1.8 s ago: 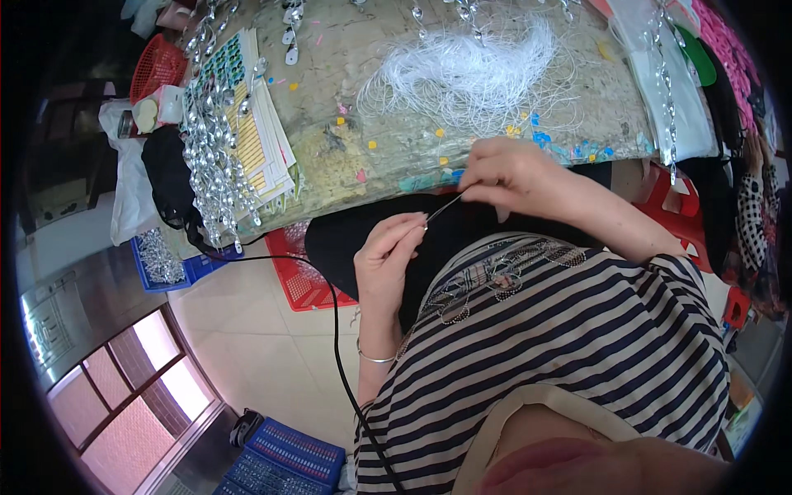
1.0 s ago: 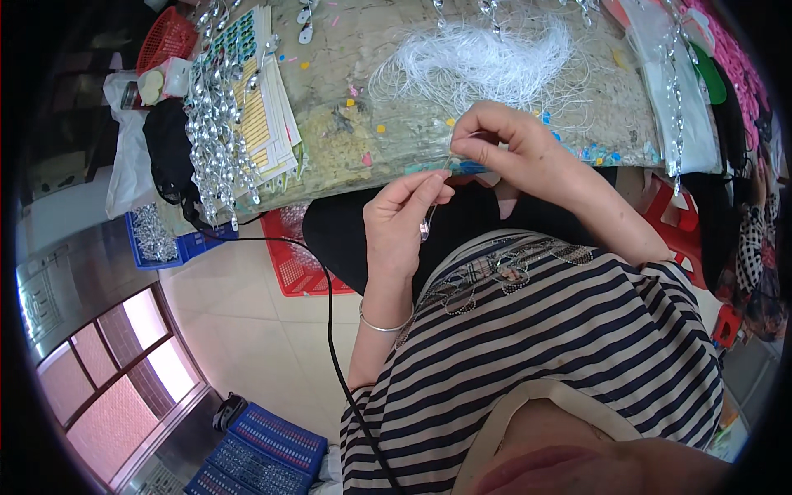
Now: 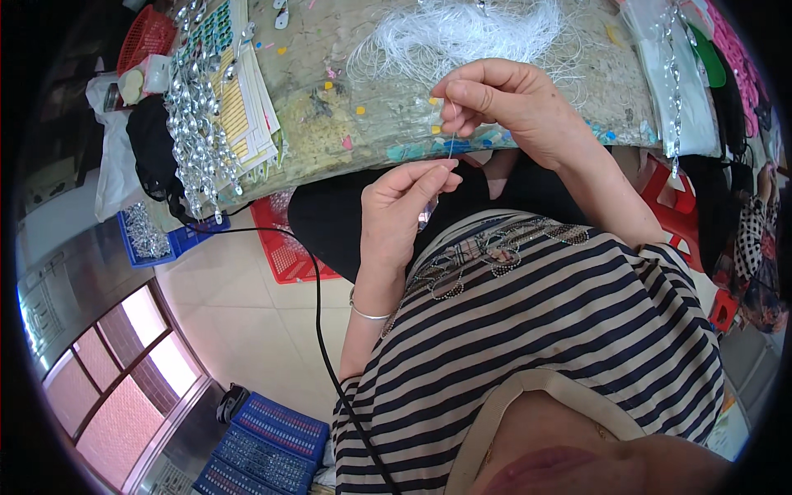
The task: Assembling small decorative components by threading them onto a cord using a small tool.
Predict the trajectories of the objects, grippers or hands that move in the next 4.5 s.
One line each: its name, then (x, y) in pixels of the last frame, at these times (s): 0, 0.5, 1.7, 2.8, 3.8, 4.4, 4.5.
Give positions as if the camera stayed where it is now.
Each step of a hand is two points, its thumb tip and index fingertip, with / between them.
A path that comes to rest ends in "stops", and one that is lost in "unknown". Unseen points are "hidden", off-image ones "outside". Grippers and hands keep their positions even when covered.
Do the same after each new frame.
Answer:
short white cord: (452, 145) (422, 159) (438, 145) (440, 142) (449, 151) (432, 149) (437, 149)
left hand: (439, 171)/(445, 160) (436, 168)/(443, 160) (429, 164)/(431, 153) (436, 156)/(440, 148) (427, 167)/(428, 158) stops
right hand: (456, 86)/(436, 94) (437, 159)/(430, 153) (456, 133)/(442, 140) (455, 133)/(446, 137) (469, 129)/(477, 127) (465, 130)/(459, 145) (457, 149)/(457, 154)

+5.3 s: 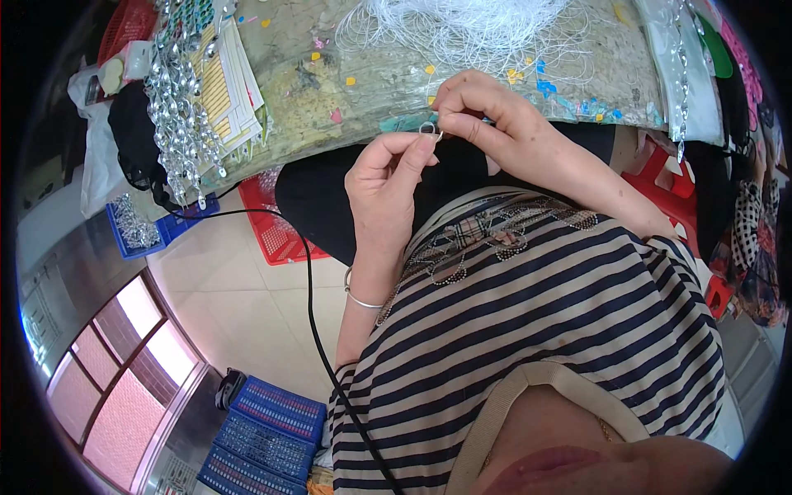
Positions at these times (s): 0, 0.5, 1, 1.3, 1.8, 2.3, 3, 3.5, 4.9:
short white cord: (429, 129) (428, 130) (423, 132) (424, 133) (426, 133) (425, 135) (434, 135) (432, 136) (436, 144)
left hand: (424, 142)/(428, 137) (430, 148)/(434, 143) (429, 147)/(429, 136) (430, 149)/(431, 140) (424, 145)/(429, 139) (425, 148)/(429, 139) (435, 149)/(436, 138) (421, 152)/(427, 141) (418, 159)/(428, 157)
right hand: (448, 123)/(450, 124) (434, 117)/(427, 119) (447, 135)/(439, 127) (446, 134)/(444, 126) (440, 136)/(442, 135) (441, 139)/(438, 138) (443, 125)/(433, 129) (443, 119)/(433, 129) (451, 114)/(451, 133)

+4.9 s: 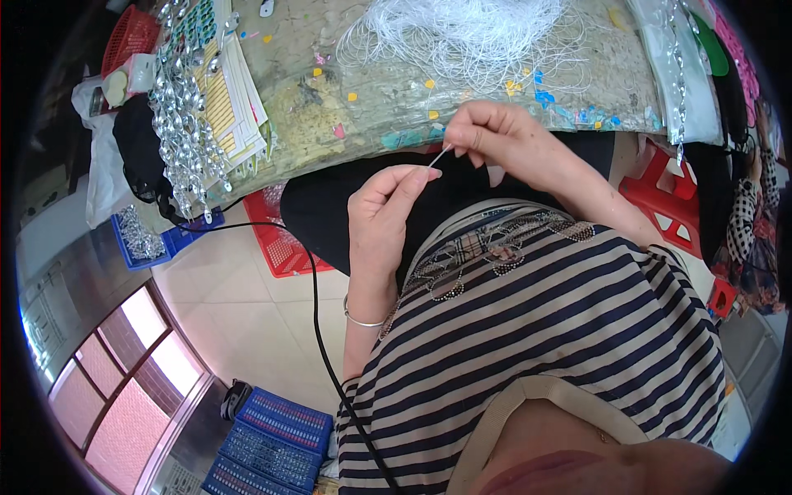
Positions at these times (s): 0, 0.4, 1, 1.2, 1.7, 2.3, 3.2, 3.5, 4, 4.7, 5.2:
short white cord: (438, 157) (438, 160) (430, 157) (431, 159) (444, 156) (454, 153) (452, 156) (450, 155) (450, 155) (442, 161) (452, 154)
left hand: (420, 173)/(430, 170) (425, 169)/(430, 161) (418, 168)/(424, 155) (419, 170)/(423, 159) (426, 169)/(433, 159) (446, 167)/(449, 148) (440, 172)/(439, 161) (436, 176)/(438, 162) (440, 171)/(440, 159) (434, 171)/(439, 163) (437, 178)/(442, 174)
right hand: (452, 128)/(452, 146) (448, 123)/(454, 148) (449, 164)/(441, 151) (447, 165)/(441, 155) (458, 154)/(461, 153) (468, 149)/(468, 151) (464, 148)/(465, 156) (464, 145)/(462, 152) (460, 150)/(460, 157) (452, 159)/(440, 157) (476, 99)/(469, 119)

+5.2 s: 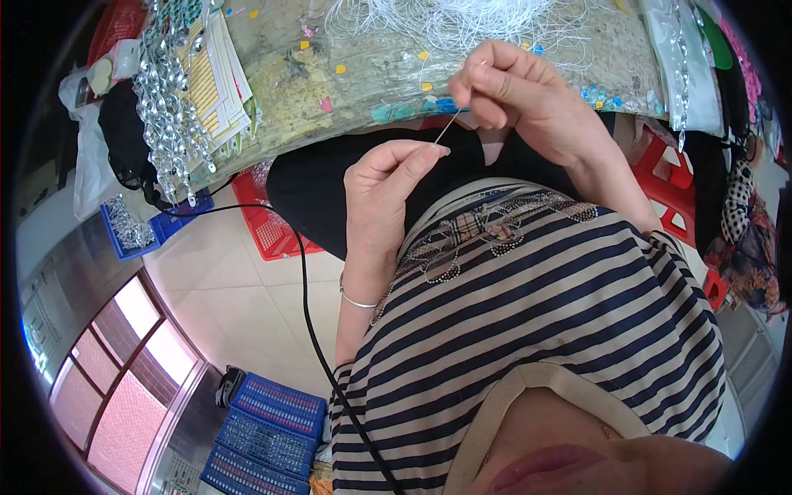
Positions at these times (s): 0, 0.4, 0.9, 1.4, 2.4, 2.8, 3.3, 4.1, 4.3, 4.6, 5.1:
silver twisted ornament strand: (409, 192) (404, 192) (399, 192) (307, 145) (142, 78) (152, 71) hidden hidden hidden hidden hidden
left hand: (431, 152)/(436, 149) (441, 164)/(448, 152) (410, 204)/(408, 182) (321, 170)/(318, 160) (151, 82)/(136, 77) (159, 82)/(143, 80) (191, 115)/(175, 110) (373, 191)/(374, 179) (377, 189)/(379, 178) (382, 180)/(383, 167) (329, 112)/(327, 72)
right hand: (475, 68)/(467, 90) (466, 69)/(459, 88) (470, 50)/(458, 63) (501, 34)/(470, 41) (466, 94)/(447, 97) (462, 92)/(445, 98) (443, 62)/(428, 65) outside unknown

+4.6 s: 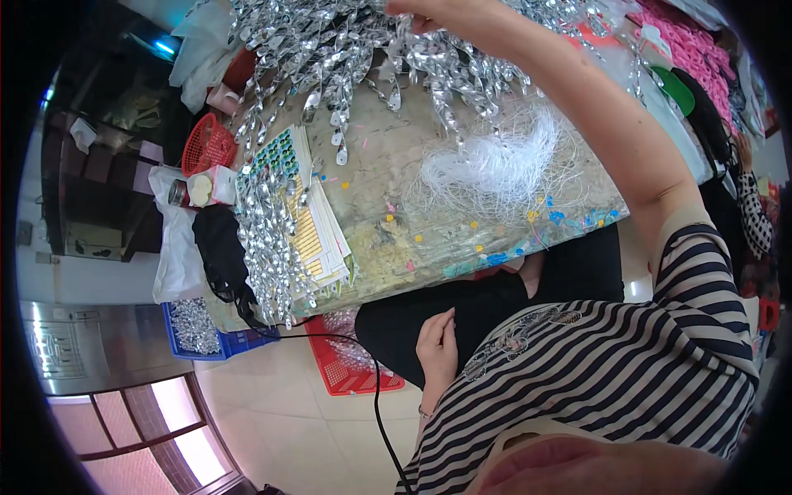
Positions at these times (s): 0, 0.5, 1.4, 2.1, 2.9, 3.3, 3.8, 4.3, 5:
silver twisted ornament strand: (403, 43) (524, 192) (444, 254) (452, 274) (464, 258) (462, 258) (467, 261) (471, 263) (475, 270)
left hand: (451, 320)/(451, 310) (419, 271)/(412, 242) (449, 273)/(456, 265) (451, 287)/(463, 276) (470, 279)/(461, 253) (471, 282)/(457, 254) (476, 287)/(463, 256) stops
right hand: (396, 11)/(398, 16) (507, 211)/(478, 214) (495, 233)/(486, 225) (550, 138)/(542, 146) (489, 247)/(482, 250) (483, 251)/(484, 257) (485, 252)/(488, 257) (483, 254)/(485, 259) (483, 260)/(485, 245)

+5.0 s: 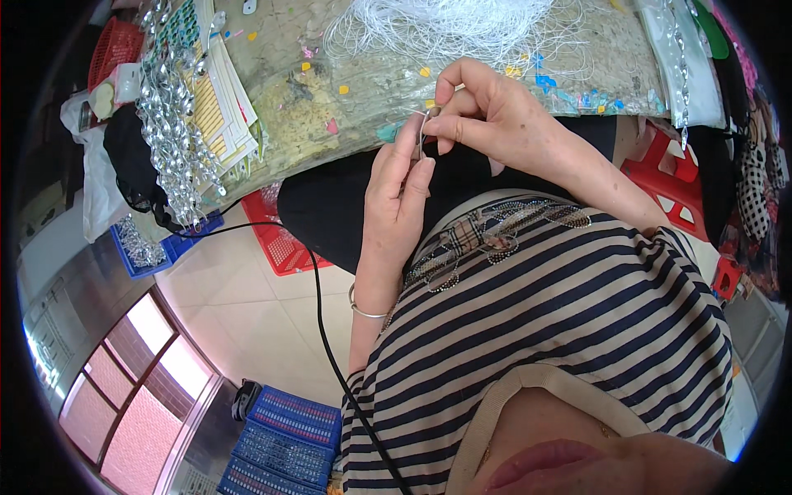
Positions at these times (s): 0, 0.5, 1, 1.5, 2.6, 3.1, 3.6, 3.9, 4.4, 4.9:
silver twisted ornament strand: (422, 134) (425, 142) (427, 150) hidden (418, 211) (404, 229) (396, 219) (381, 240) hidden hidden
short white cord: (418, 113) (423, 126) (427, 139) (433, 142) (432, 186) (443, 166) (412, 178) (424, 187) (425, 142) (442, 152)
left hand: (426, 162)/(414, 116) (428, 171)/(428, 126) (421, 188)/(422, 142) (415, 184)/(416, 139) (415, 196)/(426, 191) (405, 207)/(414, 199) (393, 189)/(401, 177) (380, 210)/(387, 200) (418, 155)/(431, 146) (428, 176)/(445, 171)
right hand: (435, 121)/(440, 100) (435, 122)/(428, 110) (432, 130)/(427, 134) (438, 121)/(424, 124) (438, 174)/(436, 167) (476, 126)/(476, 122) (428, 223)/(404, 197) (467, 155)/(468, 153) (443, 144)/(438, 137) (458, 137)/(458, 132)

